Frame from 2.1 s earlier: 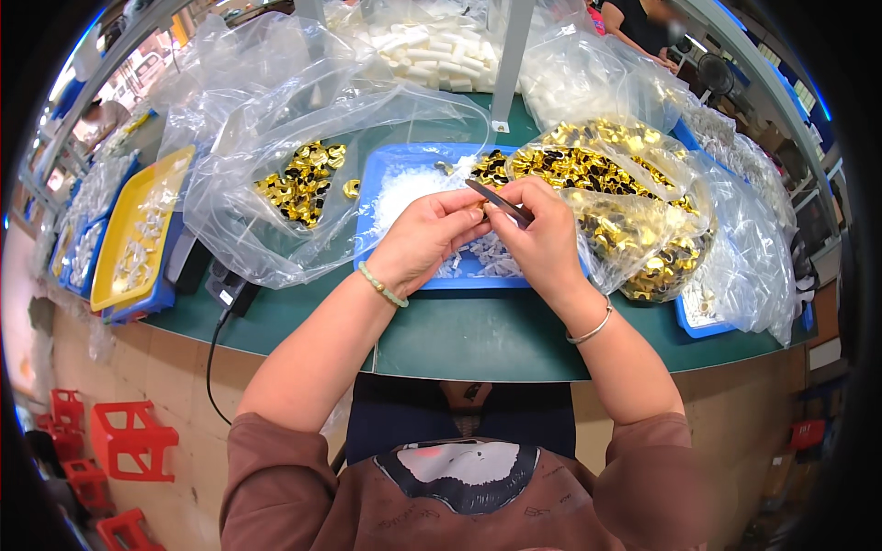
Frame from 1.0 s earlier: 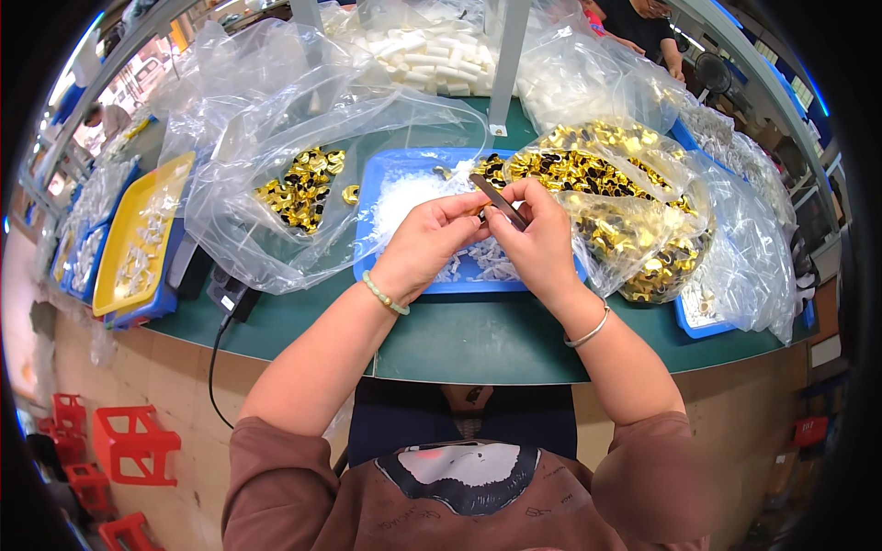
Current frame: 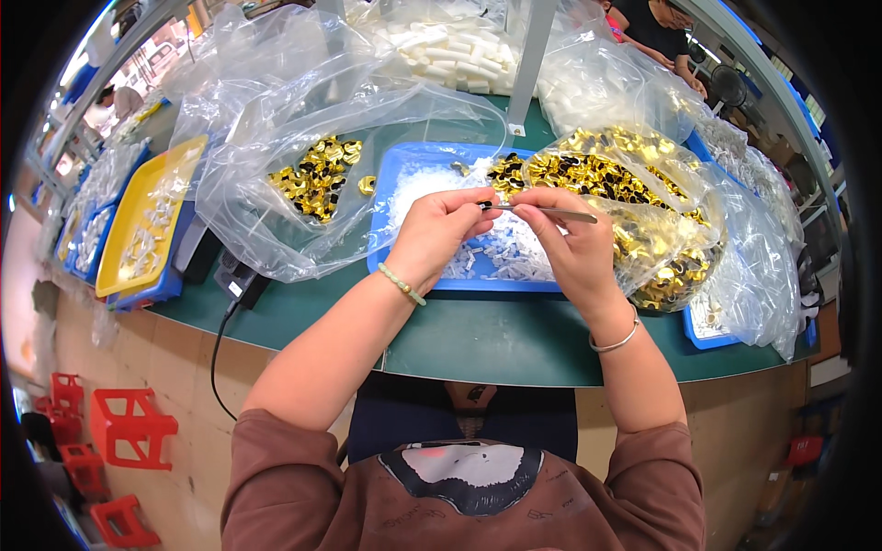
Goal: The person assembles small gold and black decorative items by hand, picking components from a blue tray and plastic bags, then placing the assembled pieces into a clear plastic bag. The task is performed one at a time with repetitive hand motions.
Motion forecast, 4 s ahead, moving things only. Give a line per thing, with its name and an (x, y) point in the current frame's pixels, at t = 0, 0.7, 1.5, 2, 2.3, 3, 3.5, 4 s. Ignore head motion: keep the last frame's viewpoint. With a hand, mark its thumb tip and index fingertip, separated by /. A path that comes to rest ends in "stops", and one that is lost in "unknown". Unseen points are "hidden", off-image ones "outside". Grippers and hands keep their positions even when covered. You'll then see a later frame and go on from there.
metal tweezers: (549, 211) (543, 221) (535, 217) (535, 221) (530, 226) (529, 224) (541, 222) (545, 221)
right hand: (523, 211)/(519, 198) (515, 219)/(520, 205) (512, 220)/(515, 204) (511, 222)/(515, 208) (507, 225)/(510, 211) (508, 224)/(511, 211) (517, 220)/(521, 207) (520, 217)/(524, 206)

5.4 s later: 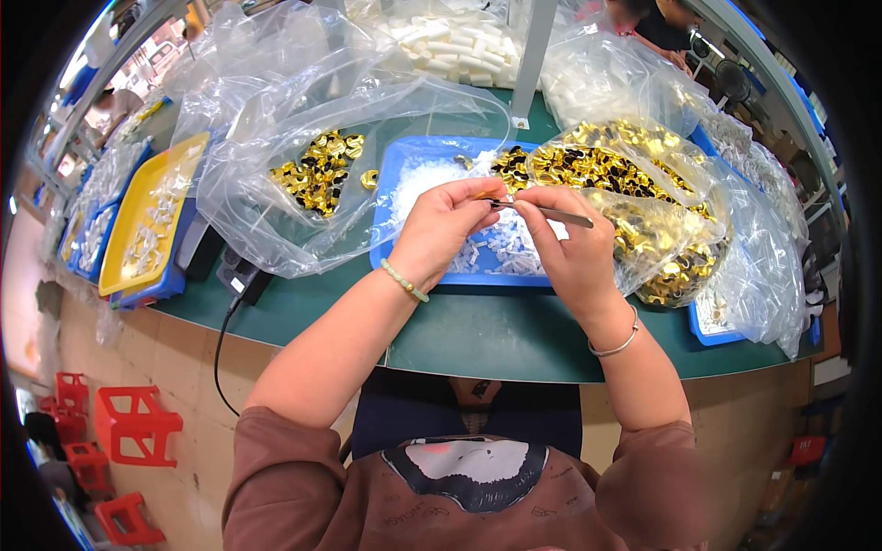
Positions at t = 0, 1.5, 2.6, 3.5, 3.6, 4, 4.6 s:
metal tweezers: (546, 212) (535, 241) (559, 208) (700, 267) hidden hidden hidden
clear plastic bag with a few gold pieces: (320, 174) (320, 174) (320, 174) (320, 174) (318, 163) (296, 130) (334, 152)
left hand: (491, 199)/(502, 184) (481, 199)/(493, 188) (475, 191)/(494, 180) (402, 225)/(395, 191) (389, 212)/(386, 198) (347, 80)/(348, 84) (416, 198)/(420, 184)
right hand: (523, 208)/(526, 196) (506, 230)/(507, 216) (534, 201)/(537, 190) (673, 231)/(657, 209) (687, 289)/(673, 267) (693, 392)/(684, 378) (700, 397)/(705, 379)

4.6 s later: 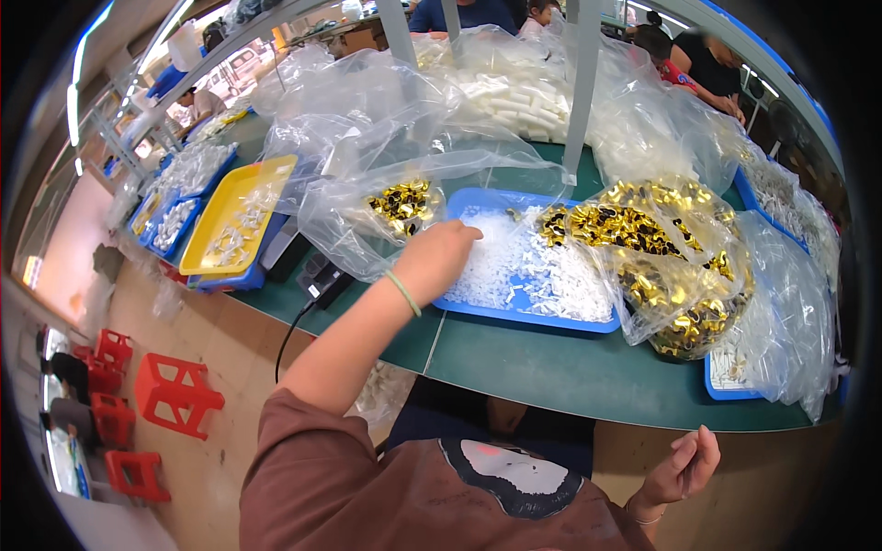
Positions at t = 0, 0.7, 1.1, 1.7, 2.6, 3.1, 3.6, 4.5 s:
metal tweezers: hidden (672, 480) (661, 456) (654, 226) (642, 221) (575, 258) (541, 270) (528, 296)
gold and black crescent piece: hidden hidden hidden hidden hidden (531, 224) (524, 246) (523, 235)
small bunch of gold and black pieces: (554, 225) (554, 225) (554, 225) (567, 228) (547, 249) stops
left hand: (468, 242)/(472, 230) (528, 264)/(538, 248) (524, 244)/(530, 224) (557, 245)/(571, 213) (507, 219)/(520, 213) (523, 229)/(528, 219) (517, 249)/(530, 242) (522, 242)/(530, 229)
right hand: (694, 444)/(702, 426) (675, 447)/(674, 435) (660, 408)/(658, 398) (629, 197)/(615, 185) (622, 202)/(606, 196) (558, 245)/(561, 236) (542, 266)/(542, 254) (538, 299)/(536, 290)

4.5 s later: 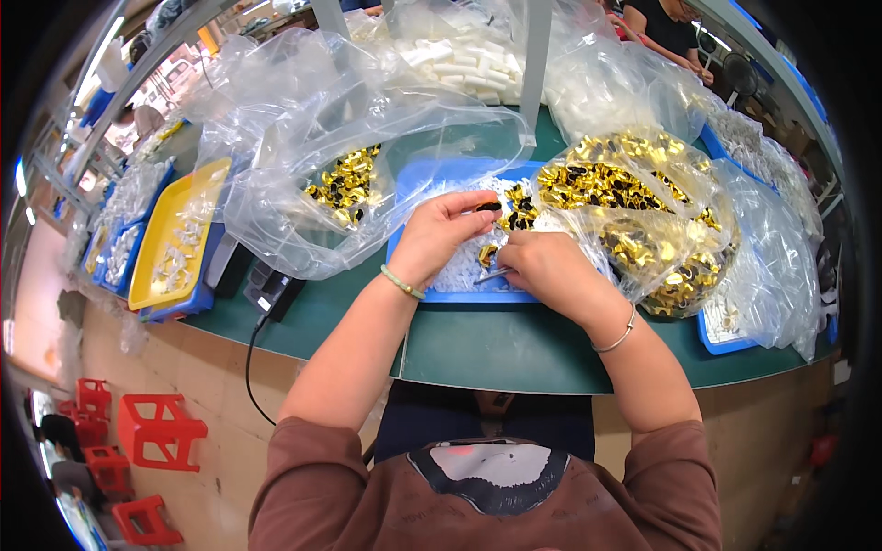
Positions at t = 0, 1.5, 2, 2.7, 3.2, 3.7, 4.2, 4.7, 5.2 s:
metal tweezers: (502, 273) (548, 208) (556, 209) (549, 232) (552, 232) (559, 227) (575, 224) (551, 219) (552, 217)
gold and black crescent piece: (488, 207) (509, 211) (514, 213) (512, 208) (513, 209) (511, 206) (512, 204) (511, 215) (515, 213)
left hand: (489, 214)/(496, 199) (504, 209)/(520, 200) (506, 212)/(519, 201) (506, 211)/(512, 198) (508, 212)/(511, 197) (506, 209)/(511, 194) (506, 207)/(512, 191) (510, 216)/(515, 204) (508, 214)/(515, 201)
right hand: (513, 275)/(510, 265) (529, 210)/(529, 207) (532, 207)/(532, 202) (530, 211)/(533, 200) (532, 212)/(531, 200) (531, 211)/(528, 196) (534, 212)/(531, 197) (531, 219)/(531, 204) (535, 222)/(540, 205)

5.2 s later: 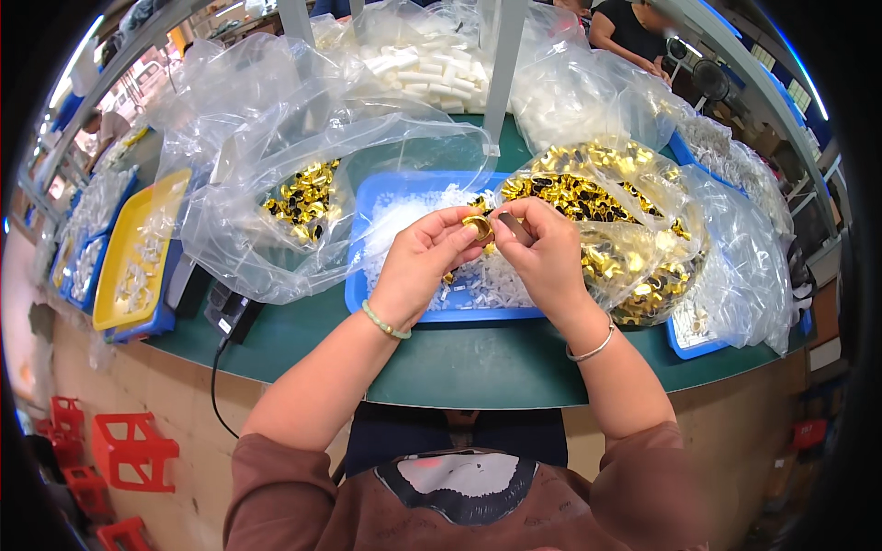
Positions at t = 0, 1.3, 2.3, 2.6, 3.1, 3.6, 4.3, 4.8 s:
metal tweezers: (517, 230) (519, 239) (487, 278) (486, 270) (522, 233) (512, 225) (506, 228) (504, 227)
gold and black crescent piece: (478, 227) (477, 224) (454, 216) (468, 217) (465, 223) (472, 228) stops
left hand: (471, 229)/(478, 214) (472, 230)/(477, 211) (447, 217)/(458, 201) (458, 221)/(467, 204) (468, 235)/(473, 209) (472, 238)/(483, 210) stops
right hand: (498, 236)/(504, 218) (499, 235)/(499, 218) (505, 278)/(495, 265) (500, 279)/(498, 265) (502, 237)/(507, 233) (491, 229)/(498, 225) stops

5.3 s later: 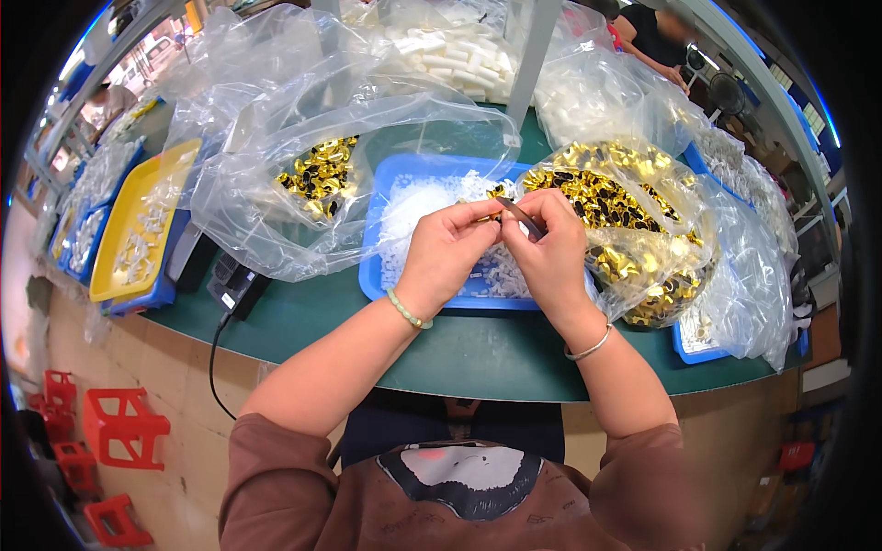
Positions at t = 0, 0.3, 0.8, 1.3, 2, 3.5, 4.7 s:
metal tweezers: (522, 218) (517, 218) (590, 229) (550, 218) (536, 226) stops
gold and black crescent piece: (491, 218) (490, 217) (490, 211) (475, 205) stops
left hand: (494, 224)/(504, 207) (494, 222)/(502, 207) (480, 212)/(491, 204) (466, 205)/(477, 196) (468, 204)/(474, 193) (471, 205)/(476, 192) (476, 208)/(480, 196)
right hand: (508, 216)/(520, 217) (507, 222)/(519, 216) (598, 197)/(565, 207) (522, 215)/(523, 204) (509, 220)/(512, 210) (512, 224)/(515, 212) (512, 218)/(520, 209)

